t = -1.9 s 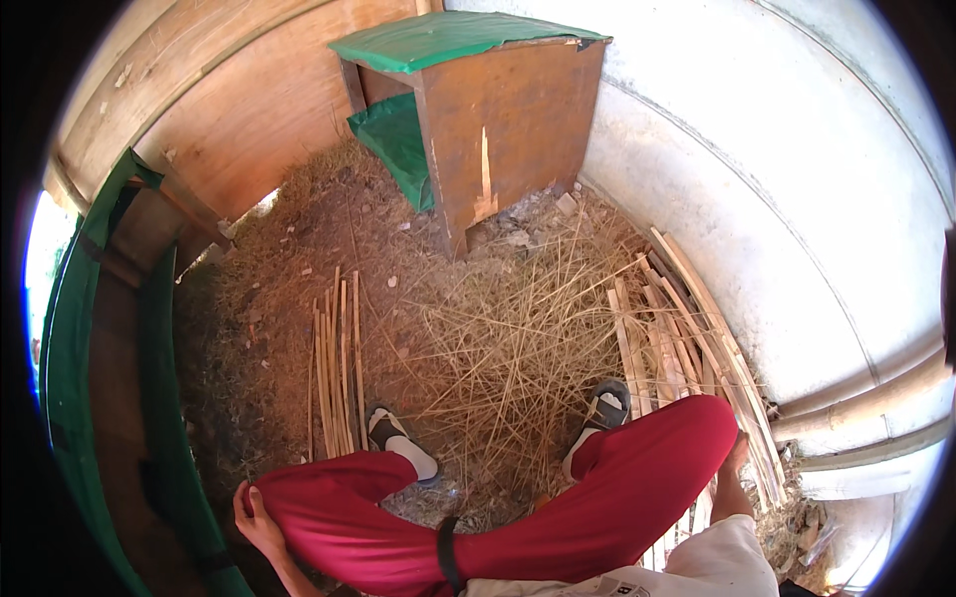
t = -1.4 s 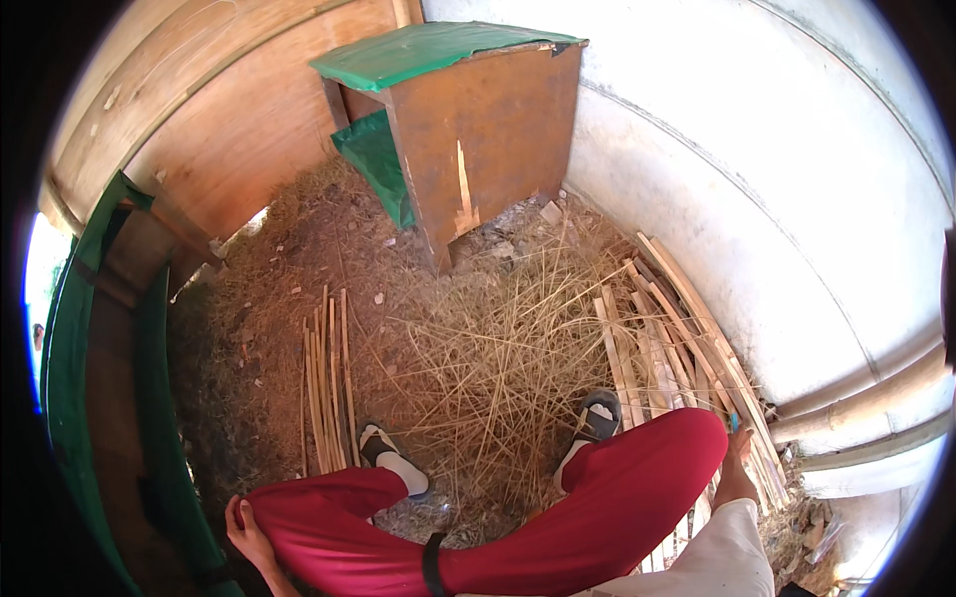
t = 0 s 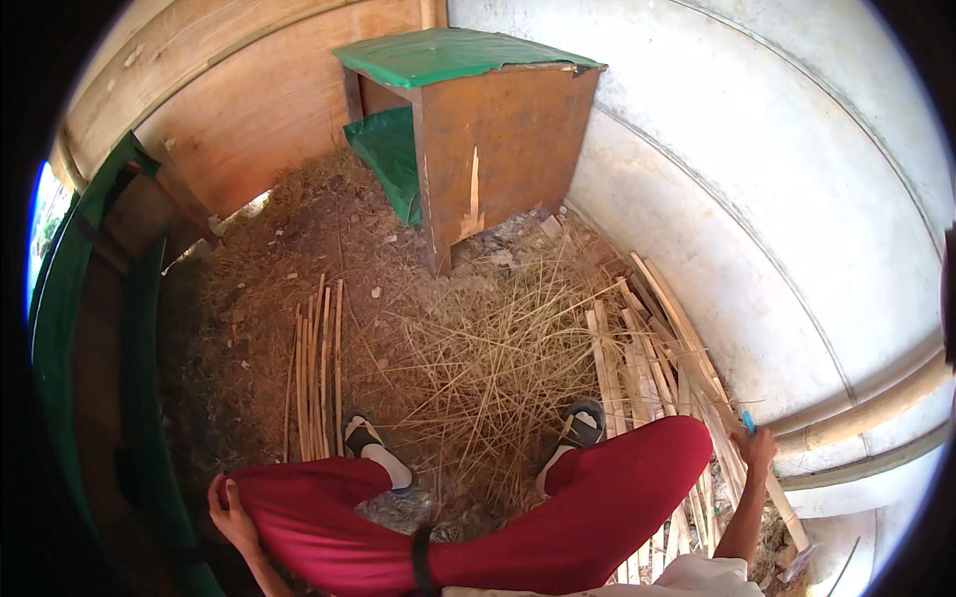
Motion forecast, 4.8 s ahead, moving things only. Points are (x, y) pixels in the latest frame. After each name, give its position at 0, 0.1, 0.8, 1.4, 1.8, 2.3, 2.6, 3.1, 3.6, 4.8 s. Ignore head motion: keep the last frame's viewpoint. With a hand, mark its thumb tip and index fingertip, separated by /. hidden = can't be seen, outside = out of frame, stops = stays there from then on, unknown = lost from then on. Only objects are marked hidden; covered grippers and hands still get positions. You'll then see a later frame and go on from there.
long flat bamboo slat: (729, 415) (733, 419) (823, 382) (608, 322) (484, 372) (480, 362) (488, 365) (493, 362) (494, 368) (493, 391)
blue utility knife: (750, 425) (755, 428) (812, 450) (700, 372) (632, 370) (614, 337) (618, 332) (617, 327) (610, 344) (557, 350)
left hand: (228, 480)/(221, 475) (228, 480)/(222, 475) (231, 484)/(223, 479) (235, 444)/(247, 409) (202, 431)/(220, 408) (244, 416)/(253, 413) (256, 420)/(261, 420) (272, 429)/(281, 419) (260, 440)/(274, 444) (287, 482)/(249, 468)
right hand: (732, 437)/(747, 438) (737, 439)/(755, 440) (805, 443)/(810, 451) (712, 343)/(718, 339) (645, 324)/(653, 331) (611, 323)/(614, 321) (613, 322)/(614, 316) (614, 316)/(618, 316) (604, 327)/(609, 325) (565, 349)/(560, 341)

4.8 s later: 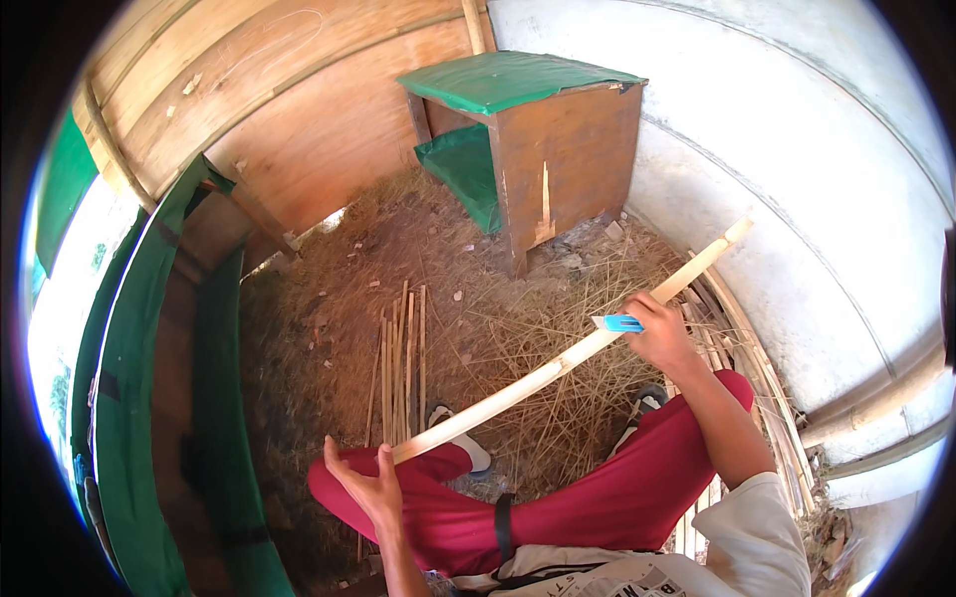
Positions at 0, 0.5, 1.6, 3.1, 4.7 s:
long flat bamboo slat: (575, 355) (569, 316) (504, 375) (507, 449) (510, 452)
blue utility knife: (624, 324) (564, 334) (525, 395) (574, 326) (576, 331)
left hand: (386, 447)/(350, 435) (470, 450)/(450, 436) (498, 460)/(485, 465) (460, 566)/(455, 563) (455, 577)/(449, 573)
right hand: (631, 323)/(627, 315) (575, 326)/(571, 322) (521, 401)/(532, 390) (570, 331)/(580, 330) (577, 327)/(587, 332)

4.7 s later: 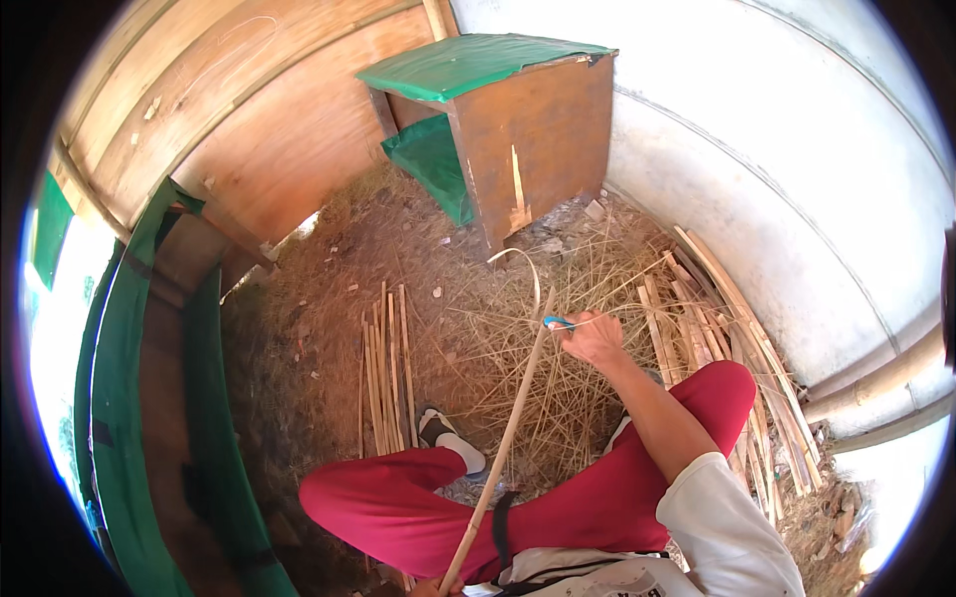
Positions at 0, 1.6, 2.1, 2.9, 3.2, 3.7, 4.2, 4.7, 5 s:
long flat bamboo slat: (500, 455) (488, 407) (507, 365) (454, 354) (366, 385) (461, 290) (482, 250) stops
blue utility knife: (559, 324) (577, 327) (616, 295) (610, 318) (597, 493) (590, 538) stops
left hand: (457, 587)/(450, 583) (459, 549)/(444, 541) (388, 464)/(361, 438) (238, 425)/(272, 432) (100, 354)/(132, 379) (325, 94)/(323, 162) (424, 96)/(411, 152) (414, 88)/(406, 130) (418, 87)/(409, 126)
right hand: (559, 320)/(572, 323) (556, 297)/(548, 310) (602, 261)/(604, 275) (590, 291)/(585, 305) (584, 520)/(585, 496) (684, 486)/(685, 483) (645, 537)/(651, 534) (657, 537)/(660, 535) (659, 544)/(663, 541)

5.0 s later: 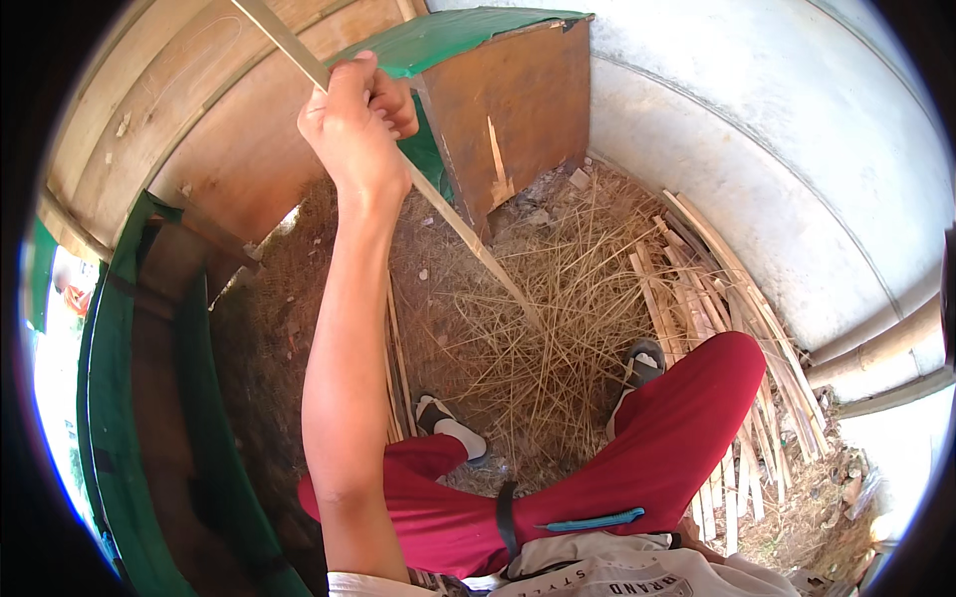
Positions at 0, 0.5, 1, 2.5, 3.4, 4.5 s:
long flat bamboo slat: (456, 221) (452, 213) (446, 204) (455, 219) (457, 244) (444, 230)
left hand: (365, 57)/(358, 99) (359, 55)/(338, 96) (331, 32)/(331, 77) (308, 70)/(322, 98) (271, 121)/(268, 164) (293, 93)/(289, 133)
right hand: (669, 519)/(673, 514) (672, 519)/(672, 519) (672, 514)/(669, 514) (551, 345)/(553, 354) (552, 347)/(552, 355) (550, 335)/(535, 352)

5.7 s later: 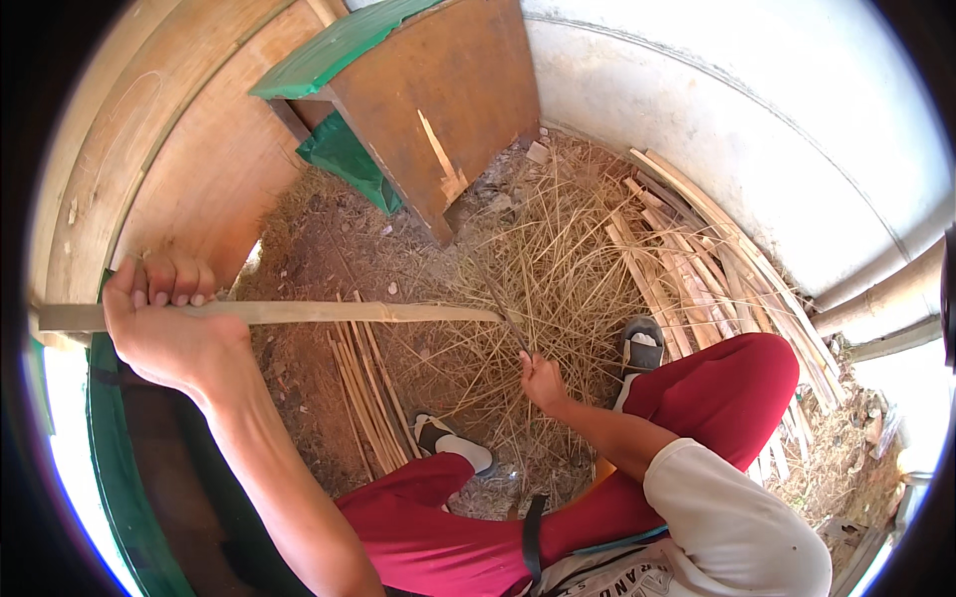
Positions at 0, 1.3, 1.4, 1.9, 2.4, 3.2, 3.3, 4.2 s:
long flat bamboo slat: (358, 312) (365, 331) (373, 327) (363, 339) (378, 329) (370, 320) (371, 321) (354, 310)
dark-bladed machete: (509, 324) (509, 325) (511, 328) (520, 328) (516, 325) (508, 333) (514, 334) (534, 335)
left hand: (132, 256)/(148, 295) (120, 315)/(139, 346) (125, 313)/(144, 340) (126, 329)/(144, 355) (124, 302)/(143, 338) (131, 271)/(146, 323) (132, 270)/(148, 319) (148, 235)/(169, 261)

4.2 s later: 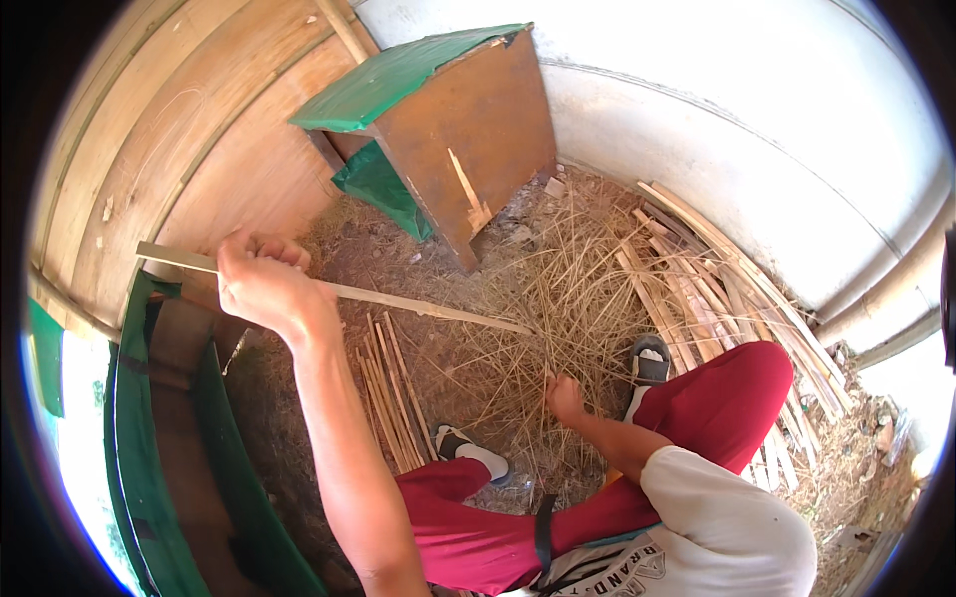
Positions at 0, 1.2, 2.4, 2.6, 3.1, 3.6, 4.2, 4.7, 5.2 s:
long flat bamboo slat: (400, 303) (389, 312) (433, 304) (435, 306) (454, 304) (451, 289) (458, 285) (465, 289) (484, 287)
dark-bladed machete: (545, 355) (504, 298) (442, 280) (456, 283) (469, 284) (440, 269) (497, 289) (466, 263) (496, 278)
left hand: (239, 232)/(257, 253) (244, 241)/(256, 284) (292, 205)/(298, 253) (282, 216)/(287, 252) (291, 222)/(293, 260) (316, 174)/(339, 217) (317, 166)/(351, 196) (342, 164)/(374, 197) (359, 155)/(363, 212)
right hand: (547, 371)/(555, 391) (523, 338)/(529, 357) (495, 345)/(507, 365) (495, 347)/(507, 365) (510, 356)/(518, 369) (492, 350)/(498, 364) (522, 355)/(531, 379) (507, 344)/(517, 367) (523, 355)/(531, 380)

